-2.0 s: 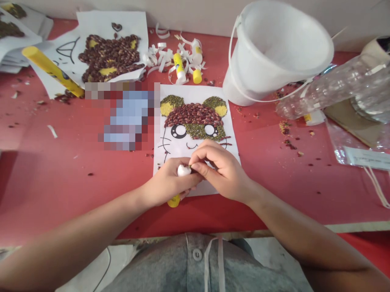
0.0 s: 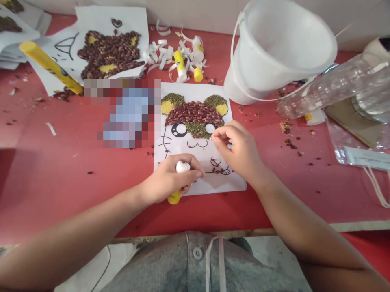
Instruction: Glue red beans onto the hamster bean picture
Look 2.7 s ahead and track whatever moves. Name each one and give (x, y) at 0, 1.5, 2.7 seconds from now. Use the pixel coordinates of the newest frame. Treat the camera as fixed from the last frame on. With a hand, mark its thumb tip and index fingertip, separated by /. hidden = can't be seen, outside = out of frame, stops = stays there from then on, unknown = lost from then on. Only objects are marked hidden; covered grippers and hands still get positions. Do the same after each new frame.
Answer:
small yellow glue stick: (178, 184) (177, 184) (168, 177)
single red bean: (211, 137) (204, 134) hidden
left hand: (203, 173)/(199, 176) (201, 172)/(198, 176) (172, 149)/(198, 138)
right hand: (215, 138)/(214, 142) (205, 136)/(205, 134) (197, 155)/(191, 160)

